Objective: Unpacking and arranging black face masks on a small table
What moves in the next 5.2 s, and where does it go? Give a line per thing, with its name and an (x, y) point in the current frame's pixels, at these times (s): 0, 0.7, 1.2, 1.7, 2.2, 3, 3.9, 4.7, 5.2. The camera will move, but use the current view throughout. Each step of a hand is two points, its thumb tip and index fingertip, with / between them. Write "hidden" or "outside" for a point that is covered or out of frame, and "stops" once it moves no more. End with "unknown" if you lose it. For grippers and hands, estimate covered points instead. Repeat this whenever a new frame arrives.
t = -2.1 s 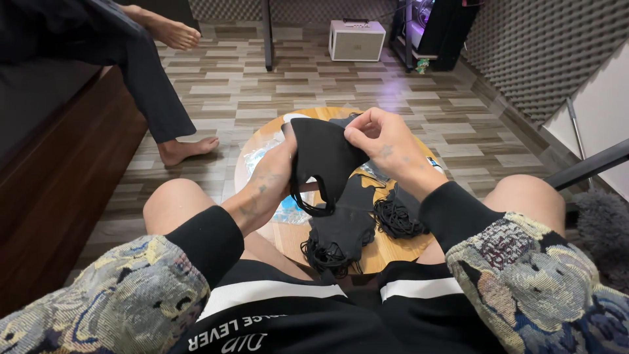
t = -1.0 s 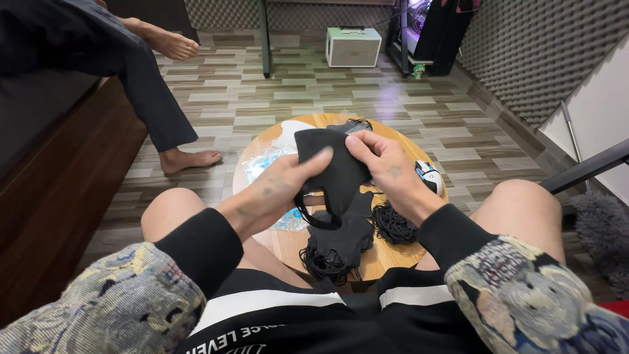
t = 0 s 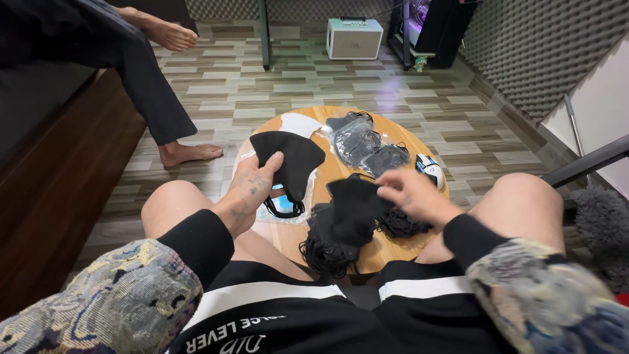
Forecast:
stack of black face masks: (290, 162) (313, 158) (333, 160) (283, 65) (320, 151) (291, 163) (297, 157) (324, 164) (332, 173)
black face mask: (354, 205) (320, 157) hidden hidden hidden hidden hidden hidden hidden
black face mask: hidden (340, 227) (340, 227) (340, 227) (340, 227) (338, 226) (314, 169) (324, 164) hidden
left hand: (282, 150)/(286, 158) (288, 113)/(326, 146) (315, 115)/(321, 135) (260, 101)/(269, 103) (281, 96)/(296, 90) (284, 154)/(288, 158) (297, 148)/(299, 154) (315, 135)/(321, 153) (298, 118)/(310, 127)
right hand: (378, 193)/(375, 190) (344, 147)/(344, 133) (350, 131)/(346, 137) (303, 20)/(309, 34) (335, 130)/(329, 137) (354, 223)/(362, 211) (337, 148)/(336, 146) (339, 140)/(334, 146) (344, 146)/(333, 160)

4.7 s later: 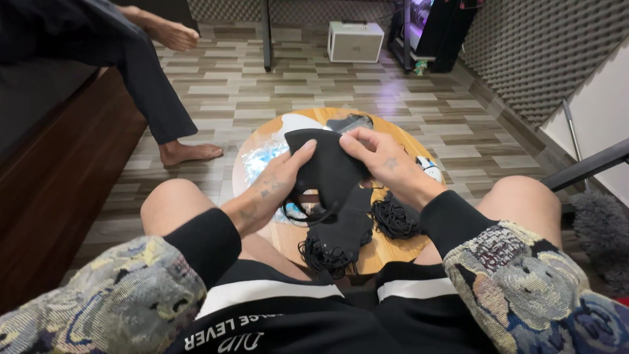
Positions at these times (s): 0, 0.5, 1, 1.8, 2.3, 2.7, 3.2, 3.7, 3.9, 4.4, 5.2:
stack of black face masks: (326, 165) (334, 174) (322, 172) (299, 166) (293, 162) (306, 163) (321, 168) (331, 175) (332, 174) (331, 172) (301, 159)
black face mask: hidden hidden (340, 232) (340, 225) (355, 193) (321, 175) (324, 168) hidden hidden hidden hidden
left hand: (318, 136)/(323, 155) (301, 119)/(313, 129) (325, 156)/(324, 167) (298, 152)/(300, 162) (291, 151)/(293, 160) (307, 158)/(311, 168) (316, 142)/(325, 157) (307, 130)/(312, 142) (301, 127)/(306, 129) (302, 121)/(310, 129) (303, 153)/(301, 160)
right hand: (341, 141)/(335, 148) (346, 148)/(335, 162) (353, 148)/(344, 159) (353, 220)/(361, 203) (376, 177)/(375, 169) (345, 161)/(345, 154) (339, 151)/(344, 143) (342, 144)/(336, 141) (340, 146)/(330, 145) (339, 148)/(328, 143) (342, 197)/(350, 191)

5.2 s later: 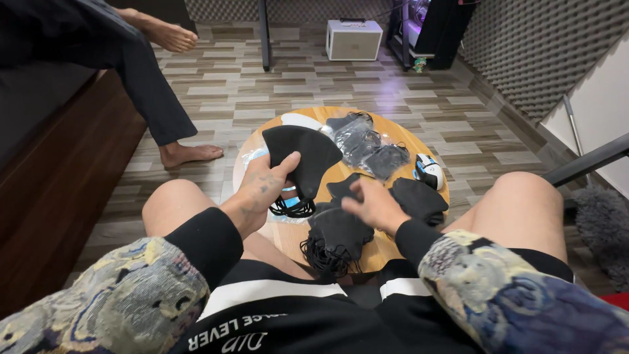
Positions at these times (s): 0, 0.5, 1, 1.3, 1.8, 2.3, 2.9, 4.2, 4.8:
stack of black face masks: (303, 157) (306, 156) (290, 154) (293, 150) (315, 154) (327, 157) (301, 155) (312, 159) (333, 156)
black face mask: (340, 226) (339, 221) (354, 205) (324, 165) (319, 154) hidden hidden hidden hidden
black face mask: hidden hidden hidden hidden (342, 223) (342, 223) (342, 223) (318, 157) hidden
left hand: (305, 151)/(302, 158) (302, 147)/(300, 155) (288, 146)/(285, 154) (292, 152)/(291, 156) (290, 115)/(316, 140) (298, 107)/(305, 107) (307, 142)/(301, 145) (297, 110)/(324, 143) (302, 103)/(309, 103)
right hand: (344, 195)/(352, 189) (356, 218)/(364, 203) (368, 189)/(372, 182) (344, 141)/(347, 138) (338, 137)/(343, 128) (347, 130)/(339, 125) (348, 174)/(351, 177) (338, 147)/(341, 130) (351, 130)/(339, 126)

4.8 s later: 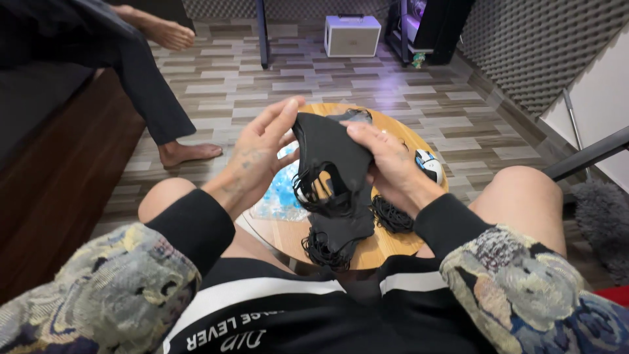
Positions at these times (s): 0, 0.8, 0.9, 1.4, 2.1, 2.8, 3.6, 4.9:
stack of black face masks: (330, 155) (290, 147) (290, 148) (291, 158) (315, 166) (334, 167) (287, 152) (291, 157)
black face mask: (341, 226) (341, 226) (332, 220) (343, 214) (319, 168) hidden hidden hidden
black face mask: hidden hidden hidden hidden hidden (346, 229) (340, 216) (347, 203)
left hand: (298, 103)/(305, 102) (288, 135)/(284, 133) (289, 135)/(286, 135) (287, 143)/(282, 141) (303, 127)/(325, 155) (316, 113)/(321, 113) (288, 143)/(286, 150) (292, 152)/(290, 158)
right hand: (347, 129)/(336, 124) (340, 227)/(354, 210) (347, 233)/(360, 213) (358, 202)/(359, 196) (338, 151)/(337, 135) (352, 146)/(344, 152) (350, 217)/(363, 200) (371, 195)/(372, 189)

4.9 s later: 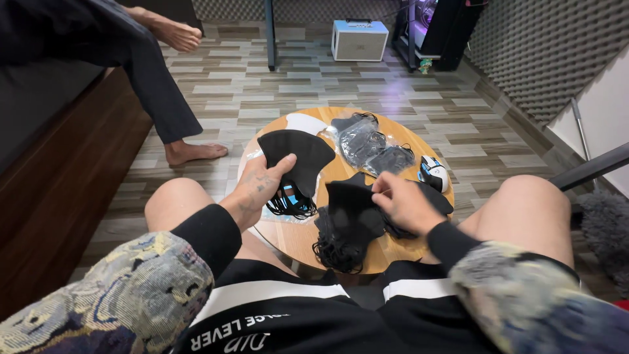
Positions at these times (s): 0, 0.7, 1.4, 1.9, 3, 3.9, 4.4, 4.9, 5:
stack of black face masks: (297, 159) (318, 164) (336, 163) (336, 162) (298, 165) (341, 165) (365, 165) (371, 186) (374, 184)
black face mask: (352, 206) (324, 164) hidden hidden hidden hidden hidden hidden hidden
black face mask: hidden (349, 226) (349, 226) (349, 226) (330, 185) hidden hidden hidden hidden
left hand: (298, 154)/(296, 160) (327, 150)/(328, 162) (313, 116)/(315, 120) (335, 132)/(338, 145) (302, 156)/(301, 158) (336, 143)/(336, 151) (352, 156)/(342, 160) (271, 191)/(263, 186) (269, 189)/(261, 190)
right hand: (375, 199)/(377, 193) (349, 159)/(351, 145) (355, 139)/(347, 144) (349, 132)/(342, 132) (354, 174)/(353, 173) (351, 146)/(350, 143) (367, 153)/(368, 160) (368, 182)/(372, 187) (371, 180)/(374, 186)

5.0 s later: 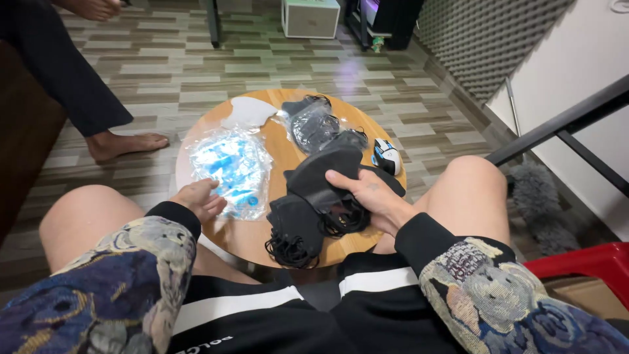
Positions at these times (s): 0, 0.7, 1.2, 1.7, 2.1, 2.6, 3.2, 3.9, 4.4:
stack of black face masks: (326, 177) (290, 150) (291, 153) (299, 125) (311, 154) (318, 161) (313, 115) (308, 114) (288, 147)
clear plastic bag: (232, 171) (226, 153) (230, 173) (237, 172) (251, 140) (246, 167) (262, 181) (267, 186) (269, 183)
left hand: (217, 183)/(209, 185) (212, 106)/(216, 105) (198, 161)/(221, 186) (240, 190)/(232, 193) (194, 88)/(237, 124) (233, 143)/(233, 137) (256, 154)/(260, 145) (258, 159)/(258, 149) (269, 160)/(269, 151)
right hand: (322, 174)/(326, 178) (288, 136)/(280, 153) (287, 142)/(287, 156) (303, 116)/(300, 125) (307, 147)/(310, 153) (309, 157)/(312, 150) (298, 119)/(304, 116) (291, 118)/(290, 116) (284, 156)/(299, 151)

